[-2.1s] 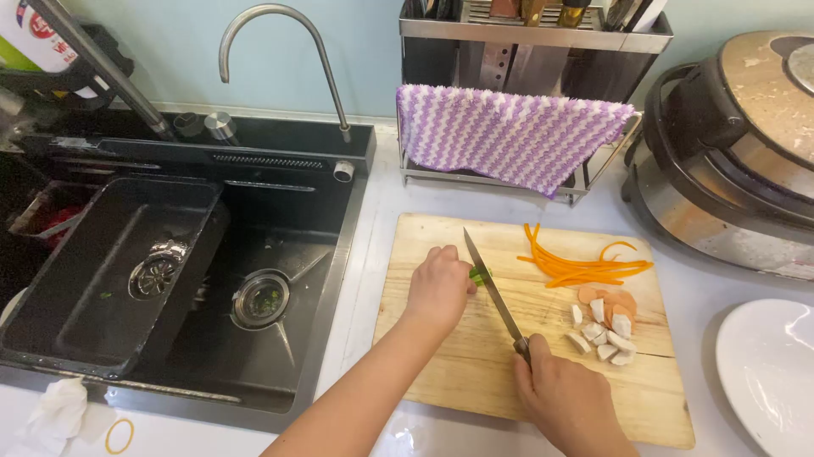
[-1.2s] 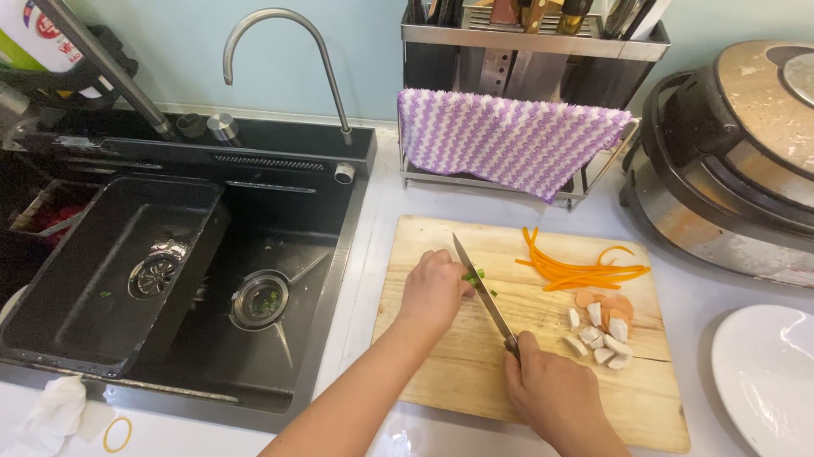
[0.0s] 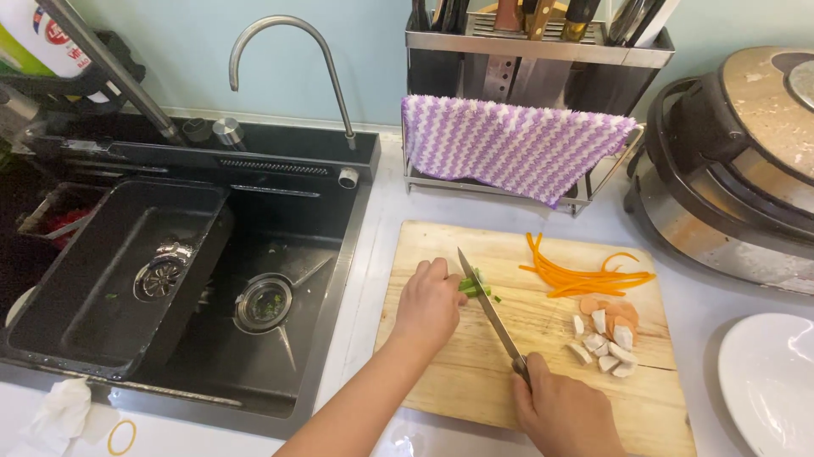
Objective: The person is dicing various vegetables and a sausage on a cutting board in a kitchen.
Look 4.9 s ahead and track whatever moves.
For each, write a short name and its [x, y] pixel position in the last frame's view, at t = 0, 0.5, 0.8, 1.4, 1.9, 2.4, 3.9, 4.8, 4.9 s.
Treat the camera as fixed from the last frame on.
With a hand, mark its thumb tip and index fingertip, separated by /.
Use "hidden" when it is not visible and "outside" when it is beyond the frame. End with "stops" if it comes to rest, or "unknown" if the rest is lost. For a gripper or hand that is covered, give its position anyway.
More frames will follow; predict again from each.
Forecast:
kitchen knife with brown wooden handle: [501, 333] [498, 324] [494, 325] [491, 321] [501, 329] [486, 321] stops
left hand: [460, 296]/[457, 292] [457, 291]/[455, 288] [458, 292]/[457, 283] [456, 295]/[456, 286] [463, 301]/[452, 277] [447, 295]/[443, 296] [448, 291]/[449, 277] [447, 291]/[446, 286] [447, 292]/[445, 286]
right hand: [519, 381]/[538, 382] [517, 371]/[534, 371] [510, 370]/[528, 371] [504, 364]/[522, 364] [517, 373]/[537, 377] [499, 365]/[518, 364] stops

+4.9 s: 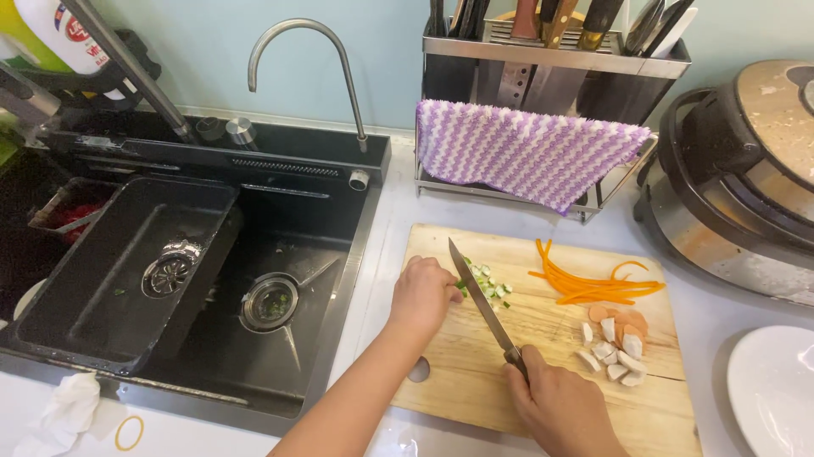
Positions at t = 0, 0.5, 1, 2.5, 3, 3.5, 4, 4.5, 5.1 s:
kitchen knife with brown wooden handle: [495, 326] [482, 318] [493, 321] [483, 324] [491, 331] [521, 335] [562, 367] [551, 334] [503, 343]
bunch of green cucumber pieces: [474, 283] [477, 283] [480, 283] [480, 283] [485, 285] [483, 284] [493, 289] [489, 285] [484, 278]
left hand: [455, 295]/[454, 289] [453, 293]/[450, 297] [455, 291]/[455, 291] [442, 287]/[444, 287] [445, 283]/[443, 282] [499, 299]/[476, 269] [491, 268]/[488, 254] [507, 324]/[481, 242] [477, 271]/[471, 245]
right hand: [511, 370]/[530, 371] [492, 355]/[511, 357] [510, 364]/[526, 364] [498, 364]/[515, 365] [509, 375]/[525, 359] [544, 382]/[547, 337] [606, 429]/[604, 379] [566, 384]/[569, 344] [511, 395]/[517, 368]

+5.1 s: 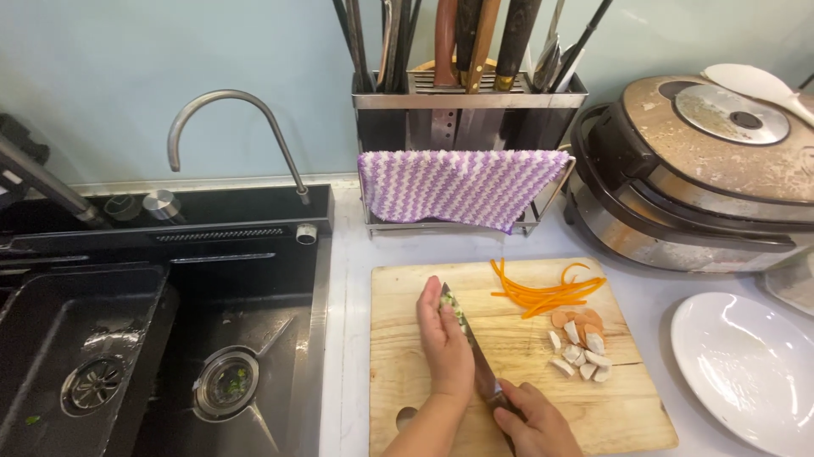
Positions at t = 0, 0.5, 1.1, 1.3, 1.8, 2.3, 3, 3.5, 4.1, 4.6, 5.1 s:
kitchen knife with brown wooden handle: [481, 364] [507, 353] [773, 401] [777, 411] [812, 414] outside [529, 343] [502, 343] [472, 378] [651, 385] [813, 435]
bunch of green cucumber pieces: [453, 310] [480, 295] [725, 338] [727, 338] [712, 346] [698, 353] stops
left hand: [447, 306]/[435, 280] [463, 286]/[448, 263] [704, 309]/[708, 295] [774, 346]/[752, 309] [740, 334]/[742, 329] [744, 336]/[767, 328] [452, 314]/[440, 277] [408, 340]/[406, 291] [434, 348]/[413, 284] [607, 326]/[626, 263] [710, 346]/[745, 325]
right hand: [500, 415]/[499, 386] [510, 404]/[509, 376] [741, 451]/[734, 428] [743, 456]/[740, 436] outside/[773, 450] outside/[790, 440] [527, 373]/[518, 342] [519, 378]/[513, 349] [494, 413]/[480, 378] [649, 422]/[629, 396] outside

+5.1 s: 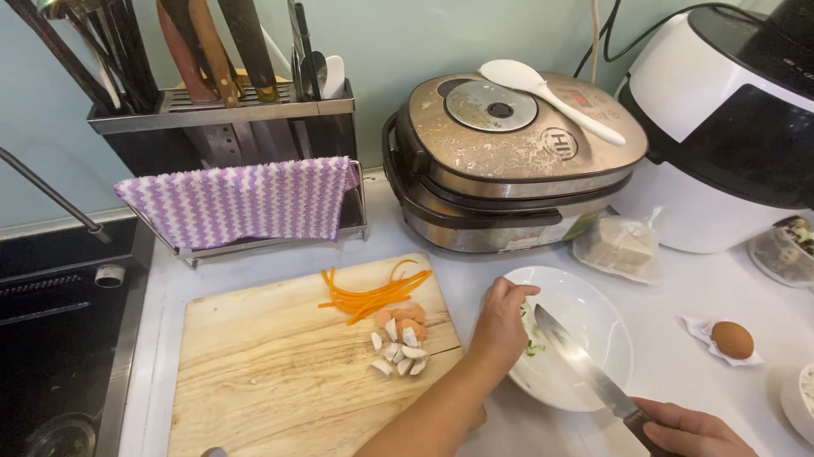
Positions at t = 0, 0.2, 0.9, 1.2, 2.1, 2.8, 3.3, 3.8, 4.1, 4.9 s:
kitchen knife with brown wooden handle: [598, 380] [590, 368] [464, 331] [419, 324] [290, 360] [271, 331] [230, 348] stops
bunch of orange carrot strips: [366, 298] [366, 298] [373, 296] [373, 307] [269, 345] [235, 348] [247, 348] [245, 325] [246, 314] [230, 326]
left hand: [514, 318]/[535, 294] [526, 322]/[547, 298] [360, 317]/[360, 295] [360, 324]/[356, 315] [273, 360]/[273, 334] [205, 383]/[215, 340] [215, 366]/[217, 358] [232, 331]/[239, 327] [232, 315]/[224, 285] [231, 298]/[251, 292]
right hand: [651, 425]/[629, 408] [637, 405]/[618, 388] [509, 369]/[503, 351] [466, 358]/[461, 343] [355, 396]/[357, 360] [335, 367]/[336, 326] [269, 349]/[274, 337] [261, 313]/[257, 308] [263, 320]/[257, 309] [225, 300]/[227, 273]

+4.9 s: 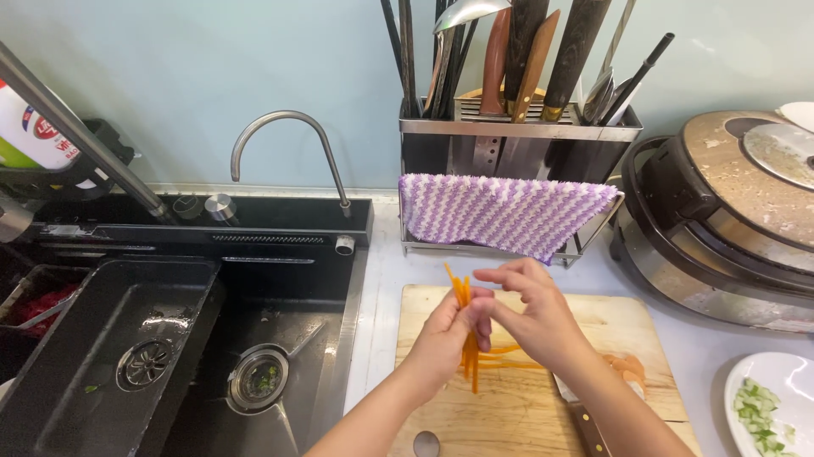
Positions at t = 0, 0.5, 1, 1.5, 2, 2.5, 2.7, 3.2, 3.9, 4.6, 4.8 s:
kitchen knife with brown wooden handle: [565, 385] [565, 385] [565, 385] [565, 385] [565, 385] [565, 385] [565, 385] [582, 380] [575, 354] [500, 383] [492, 381]
bunch of orange carrot strips: [468, 326] [469, 326] [470, 314] [413, 320] [438, 351] [472, 326] [464, 317] [502, 313] [465, 344] [477, 346] [478, 345]
left hand: [476, 301]/[491, 299] [471, 302]/[496, 306] [469, 310]/[492, 305] [412, 277]/[426, 278] [434, 316]/[444, 315] [474, 310]/[488, 307] [458, 288]/[472, 291] [484, 292]/[496, 286] [450, 332]/[426, 297] [465, 359]/[461, 347] [461, 351]/[457, 350]
right hand: [480, 303]/[479, 276] [483, 290]/[477, 289] [484, 279]/[477, 285] [463, 374]/[465, 356] [484, 352]/[491, 348] [484, 320]/[482, 313] [502, 326]/[503, 302] [576, 431]/[593, 399] [567, 395]/[584, 374] [503, 424]/[518, 399] [495, 433]/[507, 395]

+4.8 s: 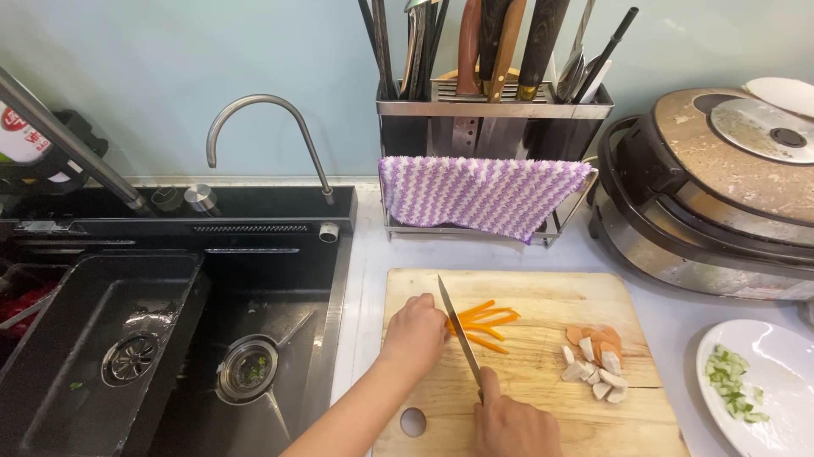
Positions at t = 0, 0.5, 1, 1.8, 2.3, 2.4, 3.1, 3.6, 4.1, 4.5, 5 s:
kitchen knife with brown wooden handle: [471, 355] [469, 357] [543, 313] [528, 317] [528, 317] [528, 317] [528, 317] [527, 314] [523, 330] [504, 358] [501, 371]
bunch of orange carrot strips: [459, 325] [457, 318] [455, 319] [429, 316] [452, 321] [452, 321] [395, 310] [457, 327] [465, 325] stops
left hand: [443, 331]/[439, 331] [439, 318]/[437, 315] [428, 322]/[424, 315] [434, 304]/[420, 303] [438, 307]/[448, 298] [433, 304]/[454, 294] [404, 294]/[404, 279] [457, 350]/[478, 310] [468, 341]/[463, 309] [467, 340]/[455, 301] [453, 338]/[455, 325]
right hand: [478, 408]/[488, 371] [482, 406]/[492, 391] [555, 365]/[559, 319] [472, 335]/[483, 321] [456, 308]/[470, 305] [449, 310]/[465, 310] [424, 374]/[425, 355] [513, 333]/[518, 319] [537, 369]/[547, 353] [514, 398]/[531, 397] [506, 411]/[524, 411]

